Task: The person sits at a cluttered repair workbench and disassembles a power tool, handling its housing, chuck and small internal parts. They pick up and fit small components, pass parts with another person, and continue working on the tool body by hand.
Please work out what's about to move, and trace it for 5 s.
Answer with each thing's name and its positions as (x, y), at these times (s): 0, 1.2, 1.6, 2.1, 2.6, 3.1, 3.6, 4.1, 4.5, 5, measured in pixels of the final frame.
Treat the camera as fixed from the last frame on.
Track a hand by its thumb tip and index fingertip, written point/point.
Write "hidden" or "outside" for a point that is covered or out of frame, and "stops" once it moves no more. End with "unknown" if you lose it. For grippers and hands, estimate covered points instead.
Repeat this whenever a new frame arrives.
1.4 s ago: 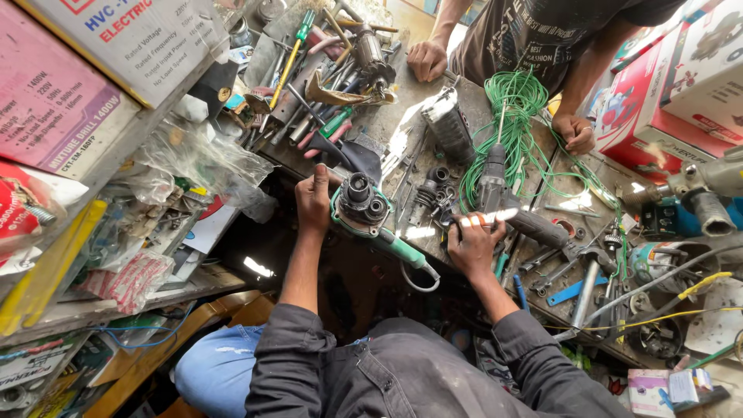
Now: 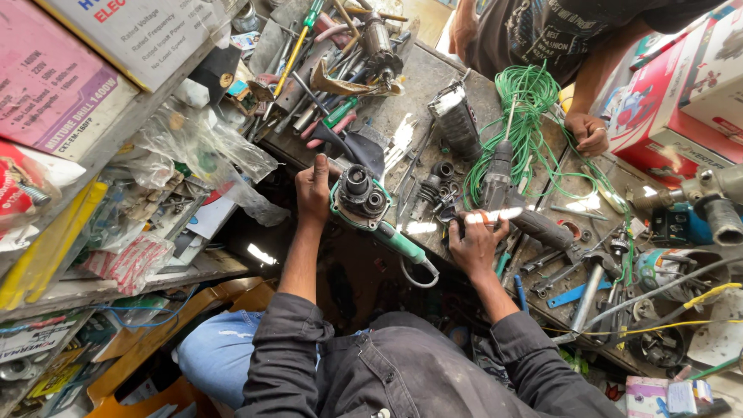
metal chuck spindle: (427, 192) (425, 188) (428, 183) (424, 190) (425, 206) (426, 197) (445, 164) (426, 31) (410, 25) (411, 84)
left hand: (321, 156)/(342, 176) (313, 164)/(333, 182) (314, 157)/(335, 175) (311, 153)/(332, 171) (317, 150)/(337, 170) (328, 132)/(346, 153) (328, 130)/(346, 152) (313, 104)/(334, 127) (314, 48)/(333, 75) (297, 79)/(315, 103)
right hand: (453, 223)/(460, 215) (409, 196)/(443, 188) (411, 191)/(434, 184) (409, 198)/(431, 177) (414, 215)/(432, 193) (419, 203)/(437, 183) (434, 164)/(456, 146) outside outside/(417, 1) (406, 19)/(420, 23)

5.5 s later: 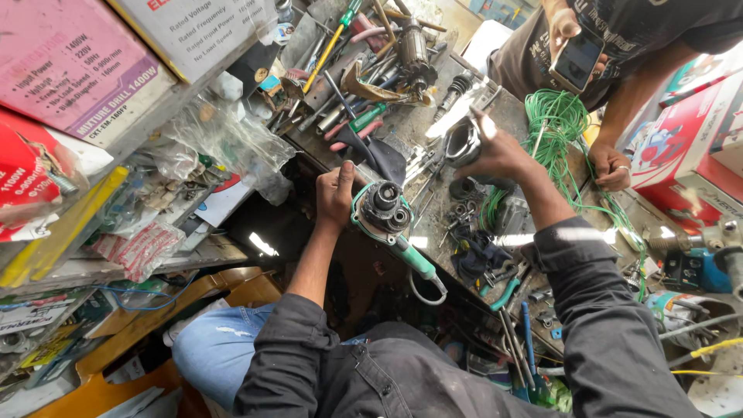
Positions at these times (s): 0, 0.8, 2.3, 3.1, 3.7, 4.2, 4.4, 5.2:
grey gearbox housing: (467, 144) (470, 217) (490, 197) stops
dark blue rag: (477, 257) (477, 257) (492, 316) (524, 307) (538, 291) (430, 332) (380, 341) (359, 342)
left hand: (348, 162)/(365, 183) (343, 195)/(363, 214) (348, 217)/(366, 233) (363, 210)/(379, 226) (338, 277)/(342, 261) (428, 343)/(431, 322) (374, 350)/(358, 334) (356, 360)/(347, 343)
right hand: (458, 176)/(475, 102) (477, 247)/(458, 182) (488, 320)/(506, 304) (534, 291)/(542, 298) (545, 288)/(557, 283) (457, 334)/(432, 303) (412, 342)/(401, 314) (397, 321)/(389, 304)

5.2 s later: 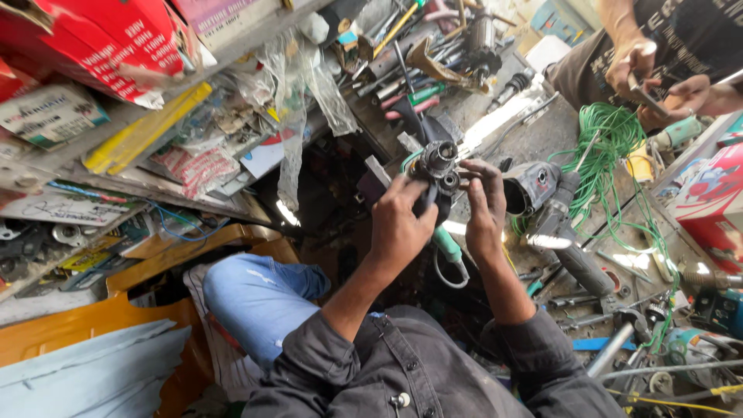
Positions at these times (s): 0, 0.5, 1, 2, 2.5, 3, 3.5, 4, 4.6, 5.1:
dark blue rag: (437, 193) (511, 225) (563, 169) (567, 163) (601, 172) (583, 195) (569, 219) (573, 226) (600, 215) (610, 187)
left hand: (434, 205)/(430, 185) (508, 231)/(505, 208) (471, 203)/(475, 194) (454, 186)/(462, 184) (457, 172)/(466, 170) (586, 237)/(574, 191) (554, 248)/(579, 202) (563, 221)/(568, 210) (595, 206)/(601, 198) (603, 182)/(605, 171)
right hand: (475, 182)/(470, 167) (510, 233)/(522, 211) (574, 167)/(575, 140) (552, 167)/(550, 154) (578, 178)/(571, 164) (606, 197)/(593, 175) (567, 228)/(571, 220) (576, 230)/(590, 208) (593, 221)/(595, 219) (611, 198)/(613, 196)

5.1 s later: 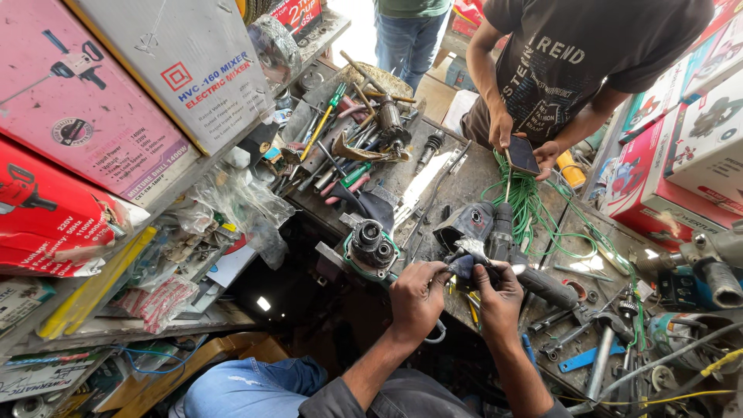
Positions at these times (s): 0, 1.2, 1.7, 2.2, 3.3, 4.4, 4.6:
dark blue rag: (464, 267) (449, 293) (453, 287) (458, 275) (457, 305) (465, 269) (461, 268)
left hand: (446, 273)/(444, 266) (433, 294)/(440, 278) (438, 282)/(440, 282) (454, 269)/(454, 262) (471, 326)/(469, 291) (468, 303)/(455, 264) (453, 287)/(452, 256)
right hand: (478, 268)/(480, 266) (450, 301)/(446, 279) (457, 297)/(454, 275) (454, 289)/(463, 263) (464, 294)/(468, 282) (487, 263)/(480, 255) (475, 262)/(466, 254)

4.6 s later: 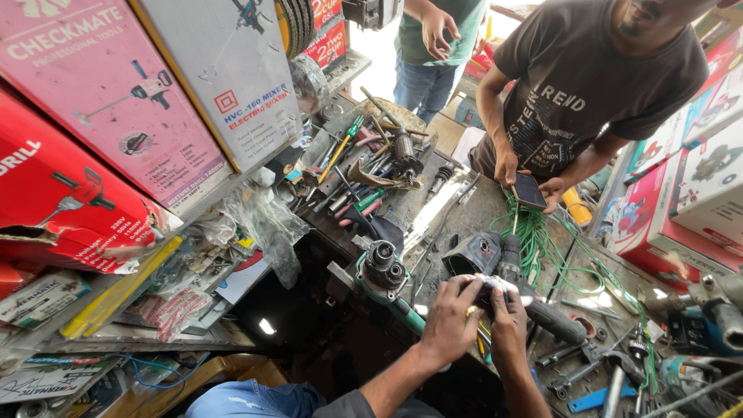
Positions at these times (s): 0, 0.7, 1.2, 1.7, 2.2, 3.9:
dark blue rag: (485, 293) (491, 285) (502, 307) (491, 297) (488, 303) hidden
left hand: (479, 309)/(479, 279) (479, 285)/(472, 286) (506, 295)/(496, 299) (504, 309)/(504, 299) (482, 294)/(477, 295) unknown
right hand: (498, 288)/(489, 280) (524, 298)/(520, 296) (508, 323)/(505, 311) (526, 317)/(494, 304) (514, 313)/(474, 293) unknown

